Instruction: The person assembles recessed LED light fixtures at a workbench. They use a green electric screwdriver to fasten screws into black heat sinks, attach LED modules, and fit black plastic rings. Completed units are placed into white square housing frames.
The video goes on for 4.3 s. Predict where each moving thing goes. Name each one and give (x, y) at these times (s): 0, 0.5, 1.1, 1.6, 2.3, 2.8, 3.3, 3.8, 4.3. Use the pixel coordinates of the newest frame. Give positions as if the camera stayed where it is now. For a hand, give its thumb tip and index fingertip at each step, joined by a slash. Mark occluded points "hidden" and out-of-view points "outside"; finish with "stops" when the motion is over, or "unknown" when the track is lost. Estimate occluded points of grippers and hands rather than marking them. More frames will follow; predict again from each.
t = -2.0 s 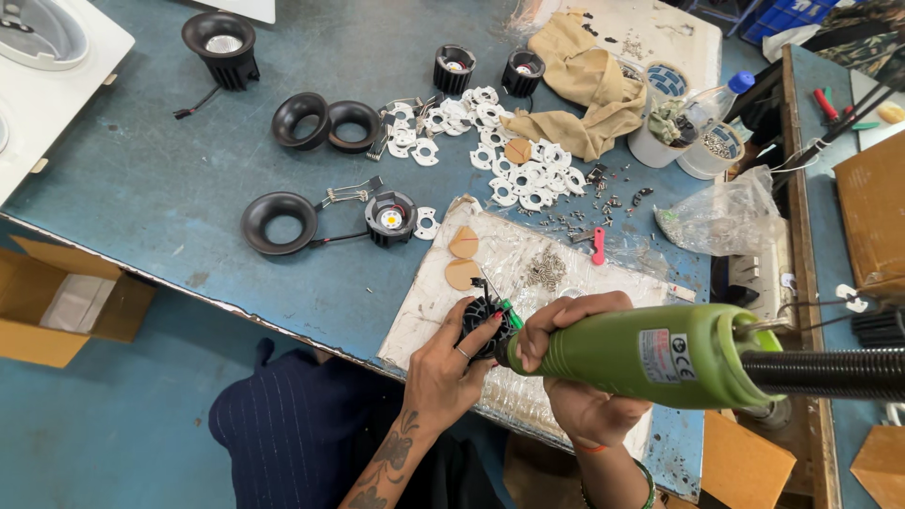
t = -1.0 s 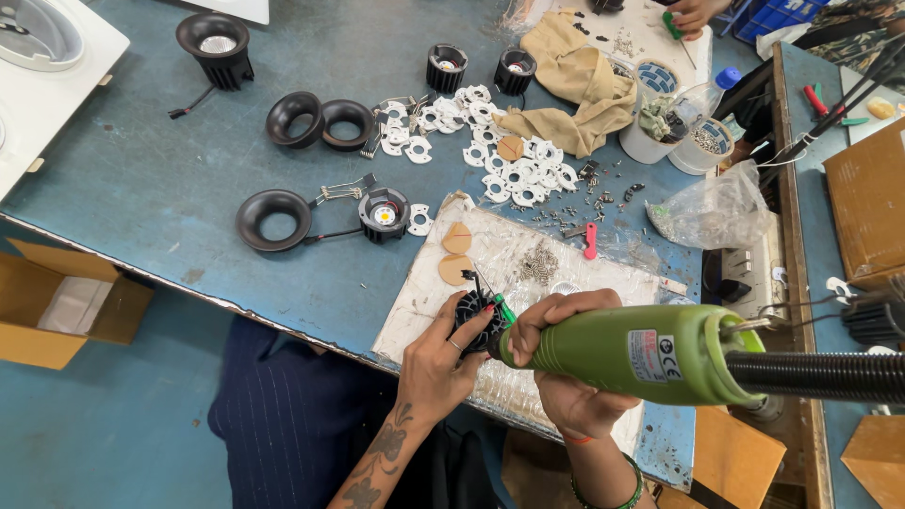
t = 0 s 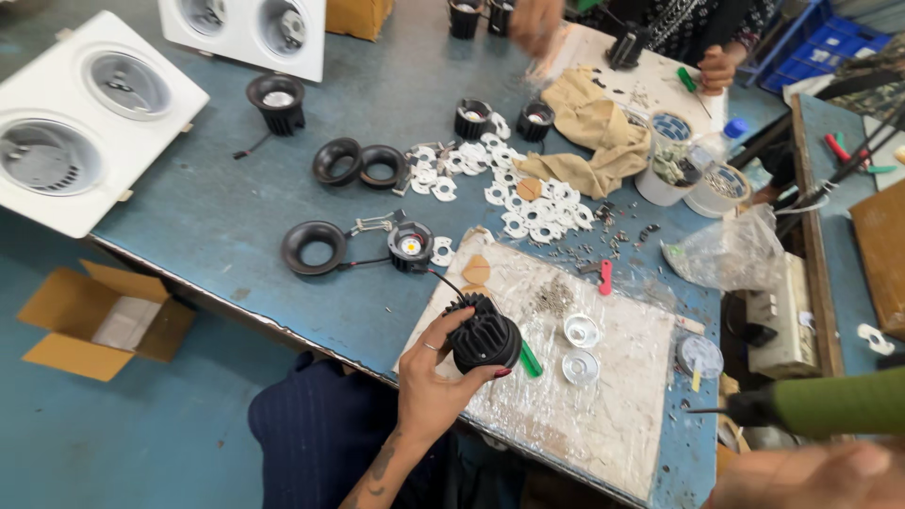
black finned light unit with trim ring: (484, 339) (485, 324) (482, 331) (481, 340) (474, 337) (437, 313) (174, 209) (169, 213) (175, 203)
left hand: (500, 369)/(469, 311) (486, 349)/(461, 295) (477, 339)/(456, 311) (482, 359)/(455, 318) (472, 362)/(447, 317) (427, 326)/(405, 287) (182, 208)/(147, 179) (177, 220)/(148, 187) (175, 244)/(142, 201)
right hand: (808, 437)/(813, 381) (513, 372)/(521, 323) (481, 374)/(519, 304) (479, 381)/(512, 305) (479, 375)/(512, 304) (494, 370)/(509, 304) (463, 363)/(486, 325) (455, 366)/(473, 330) (455, 362)/(468, 331)

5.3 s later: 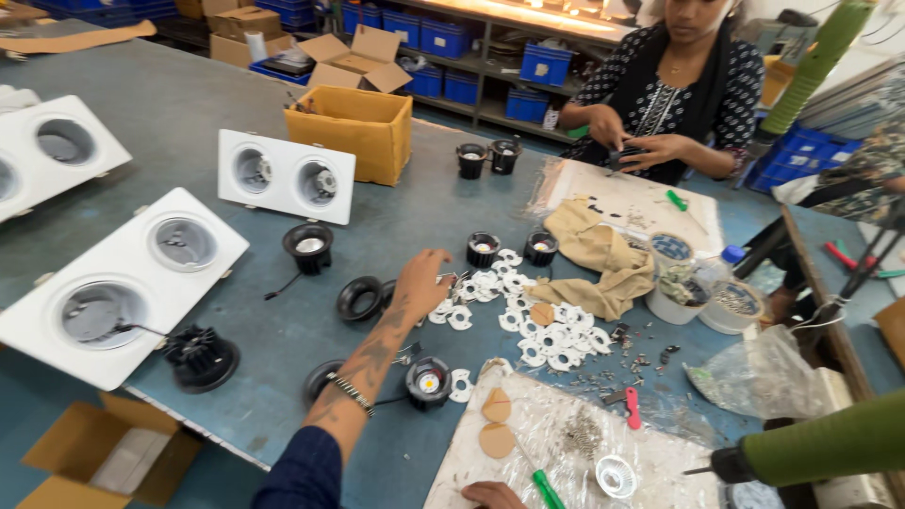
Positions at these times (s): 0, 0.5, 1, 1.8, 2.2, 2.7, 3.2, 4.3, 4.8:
black heat sink with LED module: (482, 250) (488, 252) (483, 219) outside outside outside (480, 508) (480, 508) (482, 501)
small silver reflector cup: (615, 475) (615, 475) (615, 475) (615, 475) (615, 475) (615, 475) (615, 475) (615, 475) (627, 448)
left hand: (451, 280)/(448, 257) (499, 266)/(482, 232) (499, 238)/(481, 195) outside/(485, 474) outside/(483, 473) outside/(479, 475) outside/(470, 466) outside/(467, 465) outside/(468, 457)

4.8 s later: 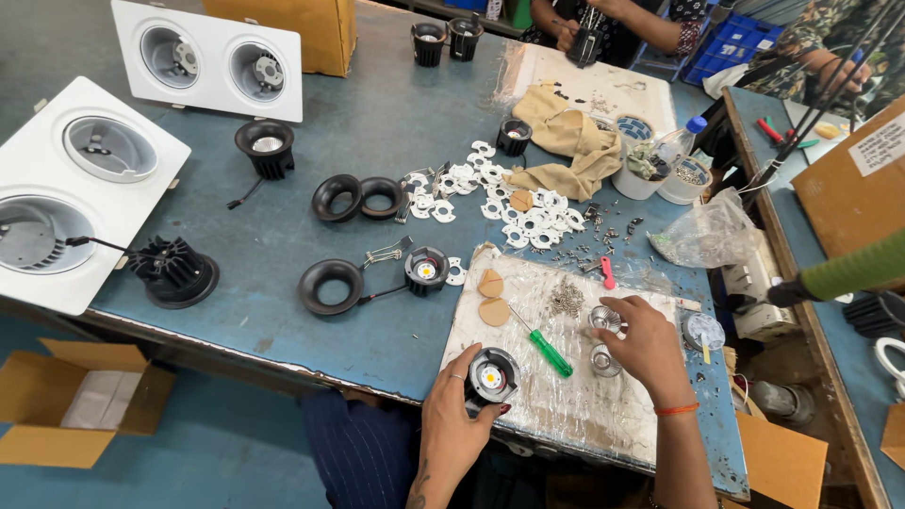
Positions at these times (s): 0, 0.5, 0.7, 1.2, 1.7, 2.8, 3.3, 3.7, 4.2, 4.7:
small silver reflector cup: (605, 321) (565, 333) (504, 374) (496, 369) (509, 364) (501, 373) stops
left hand: (498, 407)/(473, 346) (505, 406)/(476, 343) (503, 405)/(477, 343) (507, 403)/(473, 346) (504, 412)/(489, 344) (515, 412)/(482, 352) (517, 415)/(484, 353) stops
right hand: (591, 334)/(602, 302) (568, 356)/(554, 311) (520, 399)/(491, 364) (503, 386)/(475, 352) (505, 387)/(498, 352) (510, 396)/(496, 355) (511, 401)/(498, 360) (511, 401)/(490, 355) (518, 397)/(497, 357) (519, 395)/(498, 359)

